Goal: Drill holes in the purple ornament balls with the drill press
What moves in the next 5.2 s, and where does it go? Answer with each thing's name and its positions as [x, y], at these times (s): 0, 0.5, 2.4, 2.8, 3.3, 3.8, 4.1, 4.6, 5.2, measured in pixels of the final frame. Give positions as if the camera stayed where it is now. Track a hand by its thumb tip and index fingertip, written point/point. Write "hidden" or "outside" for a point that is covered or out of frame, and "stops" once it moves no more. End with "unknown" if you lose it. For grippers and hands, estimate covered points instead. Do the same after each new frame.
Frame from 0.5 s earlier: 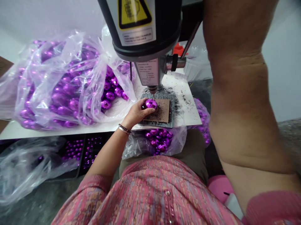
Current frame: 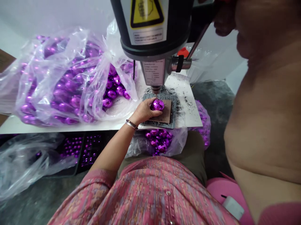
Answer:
drill press feed lever with red knob: hidden hidden [204, 56] [202, 57] [200, 59] [197, 61] [199, 61] [197, 61] [196, 62]
purple ornament ball: [158, 106] [159, 105] [155, 115] hidden hidden hidden hidden hidden hidden
purple ornament ball: [127, 94] [127, 94] [127, 94] [127, 94] [128, 95] [135, 109] [141, 108] [151, 105] [156, 105]
left hand: [161, 112]/[159, 100] [162, 112]/[160, 101] [157, 124]/[156, 107] [139, 117]/[140, 108] [128, 101]/[130, 89] [135, 112]/[137, 100] [138, 106]/[141, 100] [155, 111]/[151, 100] [156, 112]/[156, 97]

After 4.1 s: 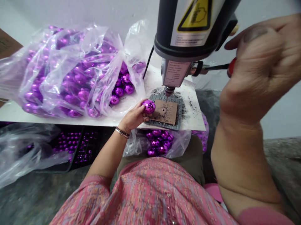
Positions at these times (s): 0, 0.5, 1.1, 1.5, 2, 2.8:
drill press feed lever with red knob: [222, 67] [221, 67] [221, 67] [220, 68] [220, 68] [210, 74]
purple ornament ball: [149, 107] [158, 106] [162, 106] [161, 104] [163, 105] [165, 106]
left hand: [147, 105]/[149, 100] [161, 112]/[158, 101] [162, 113]/[162, 99] [165, 108]/[162, 98] unknown
right hand: [260, 28]/[226, 52] [268, 25]/[220, 49] [268, 34]/[217, 49] [259, 29]/[239, 63] [265, 31]/[249, 65] [226, 65]/[216, 85]

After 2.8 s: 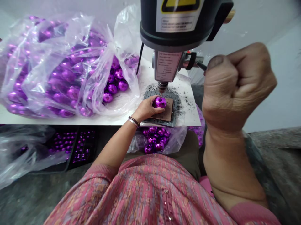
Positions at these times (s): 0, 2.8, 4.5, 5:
purple ornament ball: hidden [132, 104] [153, 101] [158, 103]
left hand: [164, 110]/[161, 99] [130, 106]/[134, 96] [159, 104]/[153, 99] [162, 109]/[158, 96]

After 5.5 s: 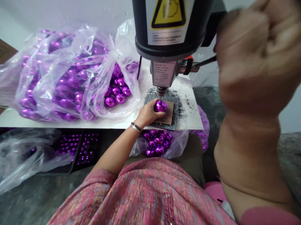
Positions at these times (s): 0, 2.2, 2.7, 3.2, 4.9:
purple ornament ball: [110, 102] [110, 102] [113, 102] [139, 106] hidden
left hand: [163, 113]/[160, 100] [119, 108]/[120, 102] [118, 105]/[114, 97] [133, 101]/[141, 105] [64, 131]/[64, 127]

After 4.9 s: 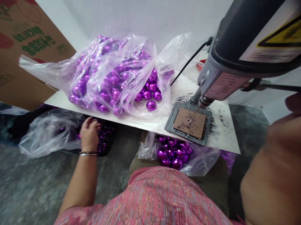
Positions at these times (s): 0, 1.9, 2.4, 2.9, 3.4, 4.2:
drill press feed lever with red knob: hidden hidden hidden [283, 86] [275, 101] [268, 105]
purple ornament ball: [151, 106] [185, 113] [188, 116] [190, 117] stops
left hand: [98, 119]/[98, 115] [190, 119]/[186, 110] [192, 124]/[191, 110] [191, 124]/[191, 110] [191, 124]/[192, 110] [193, 124]/[192, 112]

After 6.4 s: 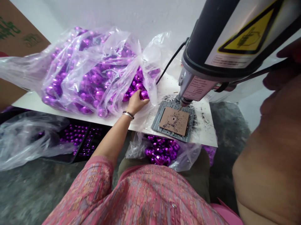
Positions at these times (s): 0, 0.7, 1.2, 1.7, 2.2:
drill press feed lever with red knob: hidden [266, 68] [260, 65] [259, 84] [238, 95]
purple ornament ball: [144, 95] [174, 115] [184, 117] stops
left hand: [147, 101]/[144, 92] [172, 116]/[165, 109] [176, 121]/[172, 107] [178, 123]/[175, 110] [178, 122]/[175, 108]

